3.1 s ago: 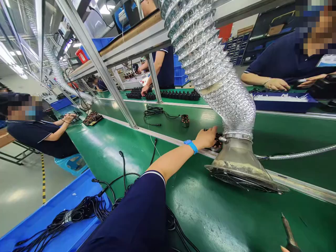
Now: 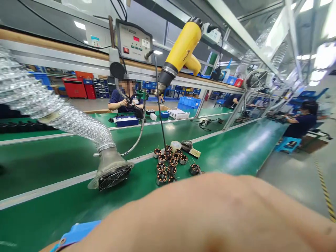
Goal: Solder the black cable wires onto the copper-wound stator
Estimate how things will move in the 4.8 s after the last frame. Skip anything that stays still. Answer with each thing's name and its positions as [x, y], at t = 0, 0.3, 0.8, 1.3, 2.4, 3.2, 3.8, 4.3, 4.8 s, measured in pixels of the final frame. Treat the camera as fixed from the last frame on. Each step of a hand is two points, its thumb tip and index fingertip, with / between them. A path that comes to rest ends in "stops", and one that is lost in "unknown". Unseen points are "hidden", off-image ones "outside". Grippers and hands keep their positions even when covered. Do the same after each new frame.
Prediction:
grey soldering iron: hidden [195, 207] [171, 200] [161, 209] [143, 227] [148, 229] [142, 231] [145, 223] [145, 224]
copper-wound stator: hidden hidden [164, 192] [141, 215] [131, 224] [133, 229] [130, 228] [135, 218] [134, 218]
thin silver solder wire: outside outside outside outside [23, 220] [12, 209] [18, 214] [28, 210] [26, 214]

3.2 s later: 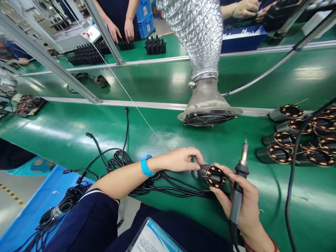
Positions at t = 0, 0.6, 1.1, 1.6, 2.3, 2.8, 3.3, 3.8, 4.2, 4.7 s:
grey soldering iron: [237, 196] [225, 188] [231, 185] [230, 185] [257, 196] [260, 195] [264, 195] [307, 220] outside [314, 243]
copper-wound stator: [213, 176] [209, 173] [217, 170] [215, 169] [227, 165] stops
bundled black power cable: hidden hidden hidden hidden hidden [136, 170] [139, 139] [149, 134] [154, 137] [157, 139]
bundled black power cable: hidden hidden hidden hidden hidden [141, 170] [141, 139] [134, 140] stops
thin silver solder wire: [138, 109] [140, 115] [146, 115] [146, 118] [156, 115] stops
left hand: [201, 169]/[201, 166] [195, 167]/[194, 168] [205, 170]/[201, 171] [202, 160]/[197, 165] [134, 168]/[141, 156] [114, 187]/[123, 172] [113, 136]/[120, 127] [187, 186]/[188, 182] [205, 187]/[203, 188] [210, 181]/[205, 179]
right hand: [213, 185]/[223, 174] [208, 179]/[210, 168] [212, 174]/[220, 163] [211, 175]/[218, 162] [229, 176]/[244, 160] unknown

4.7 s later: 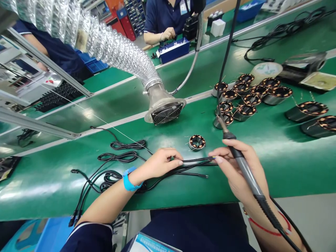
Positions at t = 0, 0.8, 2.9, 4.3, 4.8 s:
grey soldering iron: [244, 167] [217, 167] [225, 170] [222, 169] [220, 166]
left hand: [183, 161]/[182, 161] [194, 160]/[188, 167] [178, 146]/[176, 148] stops
right hand: [214, 155]/[220, 142] [193, 159]/[197, 145] [212, 162]/[205, 157] [212, 161]/[204, 156] [209, 159]/[203, 150]

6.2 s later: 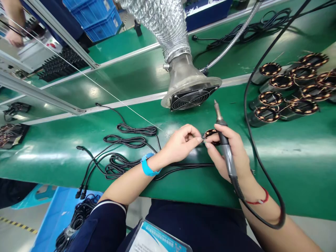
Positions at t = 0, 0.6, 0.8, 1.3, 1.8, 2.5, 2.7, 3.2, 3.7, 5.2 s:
grey soldering iron: [226, 148] [224, 149] [220, 144] [255, 176] [255, 184] [243, 171] [237, 161] [229, 156] [259, 180] [230, 156]
thin silver solder wire: [121, 103] [122, 104] [122, 104] [124, 104] stops
left hand: [203, 138]/[198, 140] [196, 142]/[193, 144] [194, 138]/[192, 141] [195, 142]/[194, 143] stops
right hand: [205, 143]/[212, 125] [207, 143]/[206, 129] [208, 136]/[206, 123] [229, 162]/[234, 151] [226, 167]/[229, 162] [218, 157]/[224, 144] [217, 149]/[217, 130] [211, 145]/[214, 131] [234, 165]/[232, 156] [213, 146]/[215, 131]

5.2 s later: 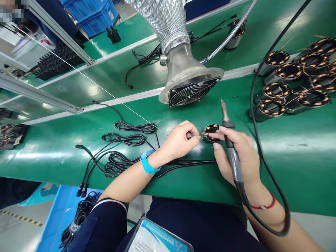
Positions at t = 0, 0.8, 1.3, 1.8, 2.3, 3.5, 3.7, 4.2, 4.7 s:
grey soldering iron: [232, 153] [229, 154] [233, 150] [232, 144] [269, 174] [273, 189] [268, 194] [263, 195] [258, 188]
thin silver solder wire: [121, 102] [124, 98] [128, 95] [122, 96] [127, 100] [130, 107] stops
left hand: [196, 139]/[196, 139] [205, 139]/[208, 140] [195, 139]/[200, 142] [194, 138]/[197, 139] [200, 139]/[203, 142] [198, 142]/[200, 145] stops
right hand: [214, 143]/[216, 126] [209, 142]/[217, 126] [214, 142]/[211, 127] [212, 135]/[211, 121] [238, 158]/[246, 146] [241, 169]/[245, 159] [238, 175]/[237, 169] [236, 174]/[235, 169] [230, 169]/[234, 160]

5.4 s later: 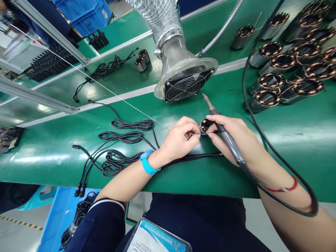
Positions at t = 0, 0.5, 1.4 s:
copper-wound stator: [207, 127] [211, 129] [209, 135]
thin silver solder wire: [121, 99] [113, 103] [109, 101]
left hand: [195, 135]/[200, 137] [197, 132]/[194, 135] [196, 129]/[191, 134]
right hand: [210, 132]/[205, 119] [208, 134]/[211, 114] [204, 138]/[206, 120]

